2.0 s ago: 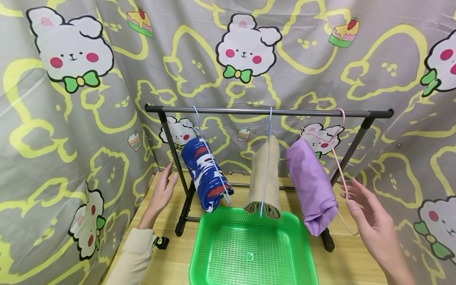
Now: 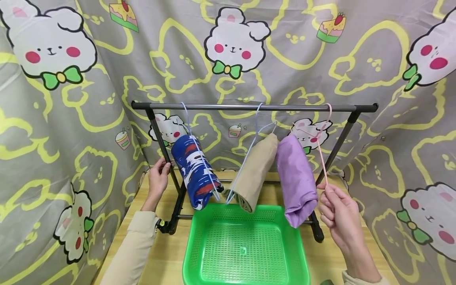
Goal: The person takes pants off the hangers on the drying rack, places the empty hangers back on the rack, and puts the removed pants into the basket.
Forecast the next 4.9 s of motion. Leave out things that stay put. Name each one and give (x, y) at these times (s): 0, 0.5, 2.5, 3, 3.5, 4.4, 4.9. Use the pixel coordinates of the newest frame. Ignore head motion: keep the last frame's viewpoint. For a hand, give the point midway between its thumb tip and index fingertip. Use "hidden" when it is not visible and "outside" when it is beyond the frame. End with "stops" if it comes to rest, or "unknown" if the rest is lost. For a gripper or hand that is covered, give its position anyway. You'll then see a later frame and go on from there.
pink hanger: (321, 154) (326, 152) hidden hidden hidden (254, 209) (243, 212)
purple pants: (296, 180) (298, 181) hidden hidden hidden (256, 248) (251, 249)
left hand: (169, 161) (169, 162) (174, 201) (180, 210) (190, 220) (194, 230) (212, 228)

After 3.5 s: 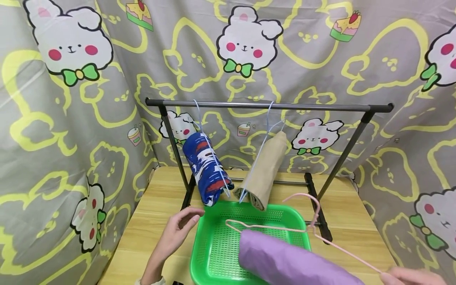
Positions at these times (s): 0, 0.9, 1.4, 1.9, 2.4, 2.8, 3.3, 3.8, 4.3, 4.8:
pink hanger: hidden (263, 207) (252, 210) (246, 212) (246, 214) (245, 211) (242, 211) (237, 212) stops
left hand: (199, 216) (204, 226) (221, 225) (230, 232) (228, 236) (227, 235) (225, 231) stops

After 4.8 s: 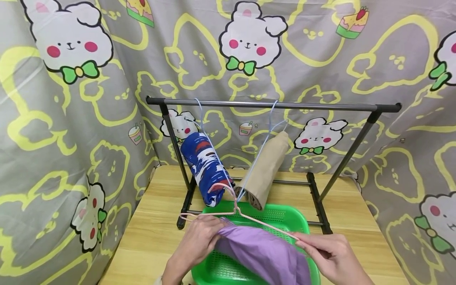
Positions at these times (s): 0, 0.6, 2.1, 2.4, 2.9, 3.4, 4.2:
pink hanger: (237, 215) (231, 217) (242, 218) (242, 218) (253, 219) (276, 228) hidden
purple pants: (261, 252) (262, 252) (265, 256) (265, 256) (252, 252) stops
left hand: (224, 232) (224, 231) (232, 241) (230, 243) (213, 237) (211, 235) (214, 236)
right hand: (299, 246) (285, 239) (289, 243) (288, 243) (300, 247) (325, 257) unknown

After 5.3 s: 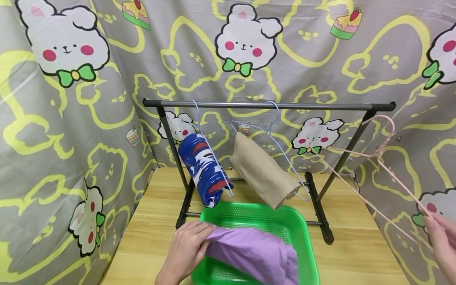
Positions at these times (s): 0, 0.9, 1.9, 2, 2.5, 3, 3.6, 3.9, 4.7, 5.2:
pink hanger: (376, 162) (356, 143) (354, 150) stops
purple pants: (252, 253) (254, 252) (257, 252) (258, 252) (261, 251) (258, 250) (258, 245) (254, 233) (250, 235) (249, 248)
left hand: (214, 235) (215, 235) (218, 234) (218, 233) (228, 233) (232, 235) (236, 242) (234, 231) (235, 238) (237, 259)
right hand: (432, 215) (393, 184) (388, 197) (372, 202) (284, 238) (273, 246) (276, 245) (273, 234) (269, 239) (271, 267)

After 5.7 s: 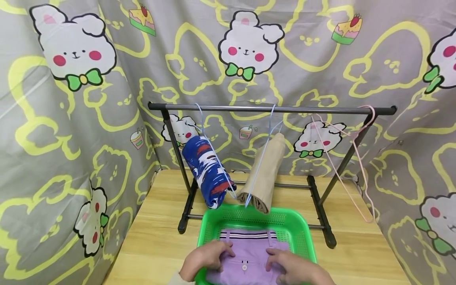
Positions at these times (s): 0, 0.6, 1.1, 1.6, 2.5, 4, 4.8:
light blue hanger: (263, 151) (263, 151) (263, 151) (263, 151) (272, 156) (287, 161) (289, 188)
khaki pants: (263, 173) (263, 173) (263, 173) (263, 173) (259, 175) (276, 200) (288, 228)
left hand: (228, 267) (222, 243) (192, 204) (173, 162) (176, 152) (175, 154) (191, 200)
right hand: (273, 281) (271, 236) (270, 200) (258, 183) (270, 182) (318, 210) (333, 238)

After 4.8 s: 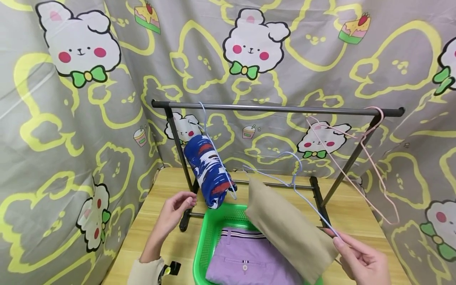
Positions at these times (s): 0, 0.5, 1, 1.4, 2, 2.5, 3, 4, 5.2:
light blue hanger: (292, 188) (284, 203) (271, 211) (257, 212) (245, 216) (243, 219) (245, 214) (241, 214) (239, 218)
khaki pants: (291, 230) (288, 241) (280, 247) (268, 249) (261, 250) (263, 252) (264, 251) (262, 253) (264, 256)
left hand: (193, 199) (206, 216) (218, 226) (226, 228) (238, 232) (240, 242) (239, 234) (237, 230) (241, 236)
right hand: (337, 240) (333, 251) (327, 254) (313, 248) (303, 245) (302, 245) (302, 242) (297, 243) (291, 242)

